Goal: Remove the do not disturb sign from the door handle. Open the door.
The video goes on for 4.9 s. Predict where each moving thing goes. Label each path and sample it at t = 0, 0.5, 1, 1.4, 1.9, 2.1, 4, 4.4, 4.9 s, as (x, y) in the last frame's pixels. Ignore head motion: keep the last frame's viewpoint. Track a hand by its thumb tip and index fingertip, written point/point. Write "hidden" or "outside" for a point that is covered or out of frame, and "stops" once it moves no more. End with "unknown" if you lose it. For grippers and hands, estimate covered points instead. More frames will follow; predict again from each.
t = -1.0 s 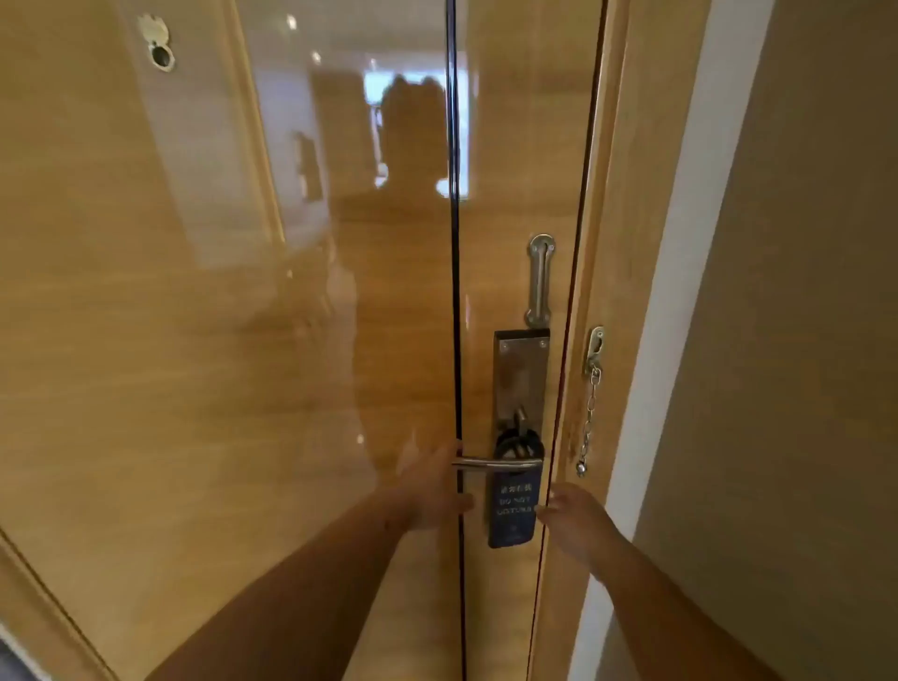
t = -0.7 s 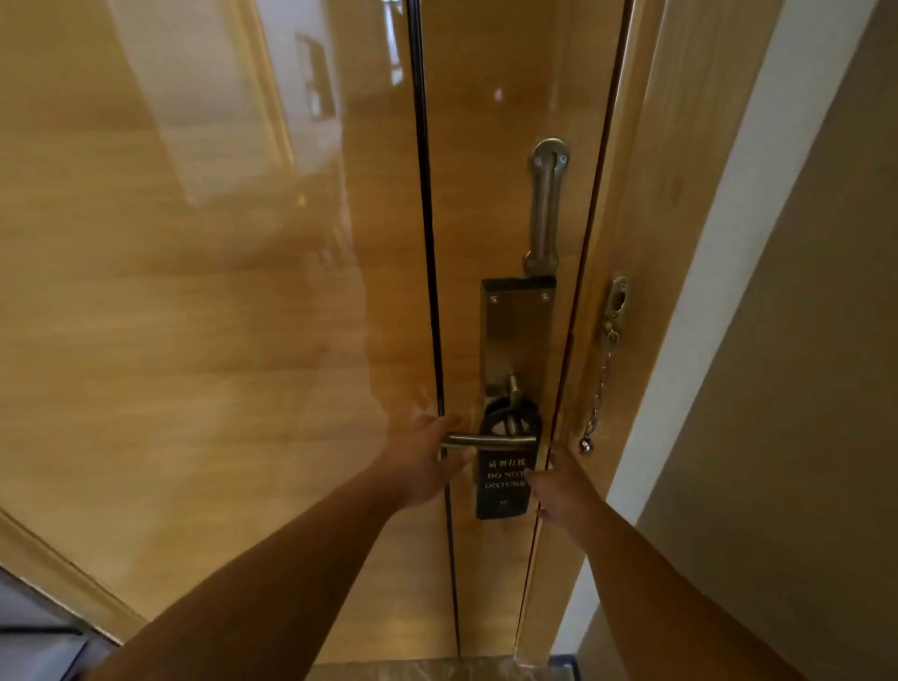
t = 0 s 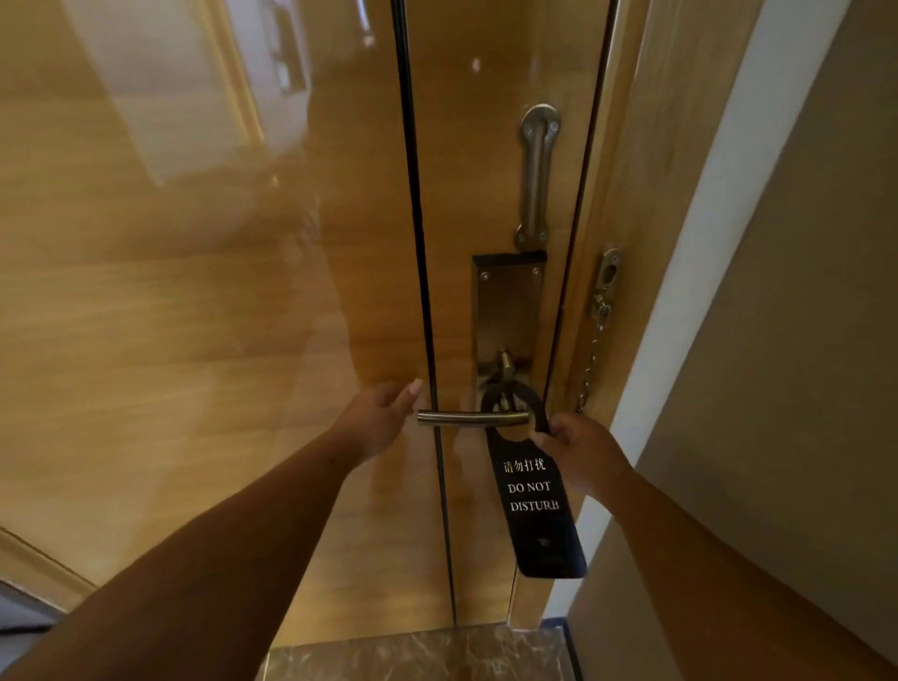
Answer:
black do not disturb sign: (533, 489) (443, 503) (531, 520) (582, 517) (560, 528) (557, 550) outside hidden hidden
glossy wooden door: (288, 309) (288, 309) (288, 309) (288, 309) (321, 348) (300, 354) hidden hidden hidden
metal lever door handle: (473, 418) (473, 418) (473, 418) (491, 419) (493, 453) (492, 503) hidden hidden hidden
left hand: (418, 380)/(423, 404) (357, 391)/(357, 410) (460, 367)/(449, 400) (523, 409)/(490, 446) (522, 457)/(506, 468) (513, 519)/(503, 517) unknown
right hand: (529, 432)/(542, 443) (447, 447)/(462, 458) (530, 457)/(521, 458) (578, 446)/(569, 460) (565, 462)/(549, 469) (563, 488)/(546, 489) unknown

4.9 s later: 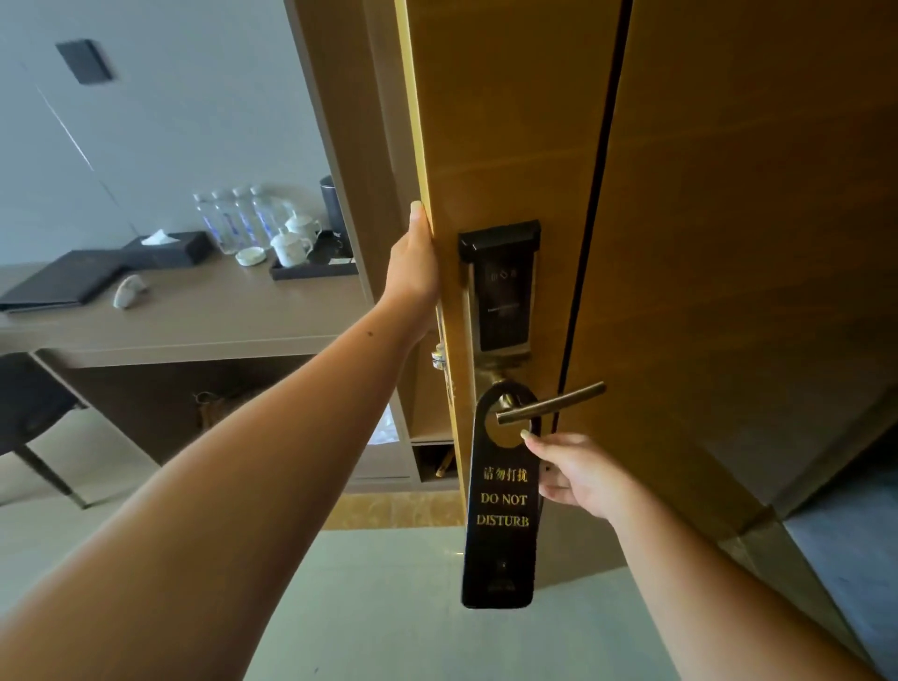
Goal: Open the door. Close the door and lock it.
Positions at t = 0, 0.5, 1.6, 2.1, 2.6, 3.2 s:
black do not disturb sign: (504, 500) (515, 450) hidden hidden hidden hidden
glossy wooden door: (638, 281) (649, 288) outside outside outside outside
left hand: (418, 197)/(451, 221) (413, 193)/(443, 229) outside outside unknown
right hand: (518, 441)/(523, 449) (539, 432)/(547, 425) outside unknown

